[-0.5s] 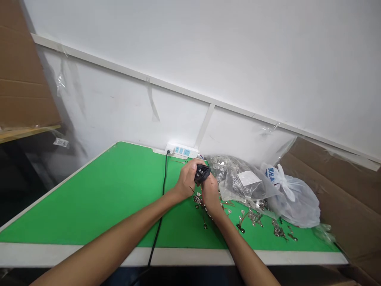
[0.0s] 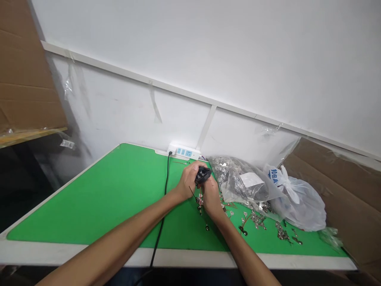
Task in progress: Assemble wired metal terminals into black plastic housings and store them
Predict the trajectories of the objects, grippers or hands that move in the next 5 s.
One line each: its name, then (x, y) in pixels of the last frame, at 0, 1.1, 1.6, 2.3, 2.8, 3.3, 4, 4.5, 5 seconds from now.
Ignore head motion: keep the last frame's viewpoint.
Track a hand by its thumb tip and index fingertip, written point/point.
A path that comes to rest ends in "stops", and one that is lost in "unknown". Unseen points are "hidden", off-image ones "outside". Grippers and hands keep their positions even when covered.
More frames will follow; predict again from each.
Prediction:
black plastic housing: (202, 175) (195, 169) (194, 171) (187, 162) (193, 164) (198, 170) (195, 166) stops
left hand: (197, 165)/(207, 171) (189, 149)/(201, 165) (189, 149)/(200, 169) (181, 143)/(193, 159) (190, 151)/(197, 162) (197, 160)/(200, 170) (192, 157)/(198, 165) stops
right hand: (204, 174)/(200, 182) (208, 169)/(201, 172) (204, 177)/(194, 173) (209, 174)/(201, 166) (210, 169)/(220, 182) (207, 172)/(218, 182) (198, 179)/(212, 180) (206, 176)/(215, 181) (214, 176)/(217, 183)

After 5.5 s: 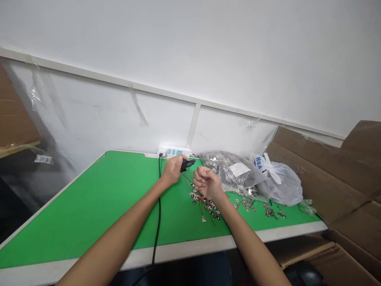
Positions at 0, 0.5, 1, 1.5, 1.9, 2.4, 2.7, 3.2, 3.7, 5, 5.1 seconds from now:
black plastic housing: (186, 164) (188, 165) (187, 163) (187, 166) (186, 164) (177, 153) (175, 157) (181, 163) (181, 169) (186, 186) (188, 186)
red-wired metal terminal: hidden hidden hidden hidden hidden hidden (198, 177) (198, 178) (198, 174) (190, 169) (191, 169)
left hand: (182, 156)/(188, 163) (183, 157)/(189, 164) (182, 156)/(189, 162) (180, 160)/(191, 157) (172, 149)/(195, 153) (171, 142)/(182, 148) (176, 145)/(178, 147) (182, 152)/(179, 150) (182, 158)/(181, 158) (192, 165)/(185, 173) (193, 165)/(186, 174)
right hand: (200, 173)/(206, 178) (203, 172)/(206, 180) (199, 175)/(204, 181) (207, 161)/(205, 173) (202, 159)/(197, 170) (198, 180)/(197, 181) (200, 186)/(198, 185) (198, 186)/(200, 184) (199, 181)/(198, 183) (192, 171)/(187, 169) (192, 171)/(188, 169)

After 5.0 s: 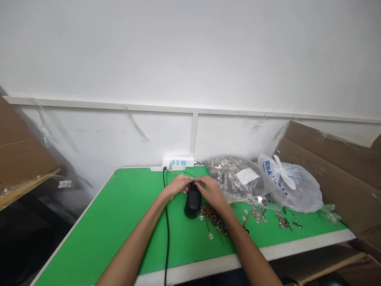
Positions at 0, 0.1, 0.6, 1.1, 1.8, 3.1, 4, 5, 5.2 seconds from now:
right hand: (197, 183)/(192, 182) (197, 183)/(193, 181) (198, 182)/(195, 181) (198, 184)/(195, 183) (201, 188)/(193, 183) (198, 187)/(197, 188) (198, 186)/(199, 189) stops

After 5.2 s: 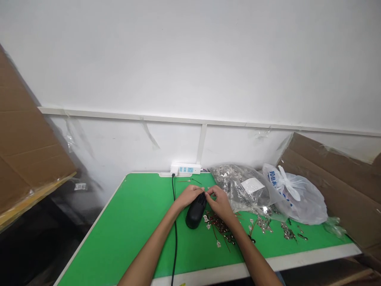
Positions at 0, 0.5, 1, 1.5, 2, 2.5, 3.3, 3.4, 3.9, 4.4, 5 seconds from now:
black plastic housing: (196, 211) (196, 211) (195, 211) (194, 211) (205, 188) (208, 183) (210, 184) (210, 184) (208, 184) (209, 184) (217, 190)
left hand: (207, 188)/(200, 196) (205, 190)/(200, 197) (205, 191)/(201, 197) (204, 191)/(204, 194) (195, 182)/(197, 178) (199, 185)/(201, 179) (202, 186)/(203, 180) (203, 187)/(204, 180) (203, 187)/(203, 180) (199, 185)/(200, 178) (216, 197)/(213, 187)
right hand: (207, 193)/(207, 197) (210, 196)/(205, 191) (208, 199)/(201, 195) (205, 197)/(198, 194) (210, 192)/(211, 183) (206, 194)/(201, 190) (205, 195)/(200, 193) (205, 194)/(200, 193) (205, 195)/(201, 195) (216, 187)/(218, 177) (227, 179)/(215, 182)

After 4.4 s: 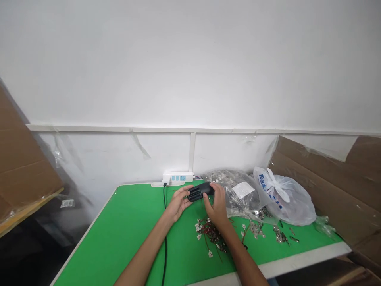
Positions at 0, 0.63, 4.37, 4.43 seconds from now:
black plastic housing: (201, 191) (207, 198) hidden hidden
left hand: (191, 193)/(192, 186) (206, 205)/(203, 195) unknown
right hand: (207, 194)/(209, 184) (217, 185)/(207, 190) outside outside

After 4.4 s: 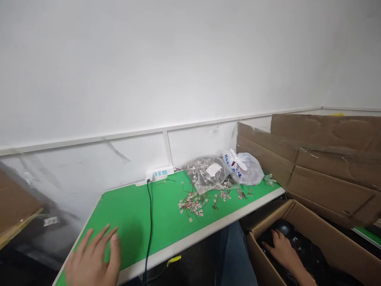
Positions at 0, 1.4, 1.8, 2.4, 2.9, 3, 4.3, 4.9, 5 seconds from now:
black plastic housing: hidden hidden hidden (297, 227) (268, 189) (255, 181) (165, 157) (168, 164) (168, 166)
curved black plastic piece: hidden hidden hidden hidden (263, 222) (253, 223) (171, 188) stops

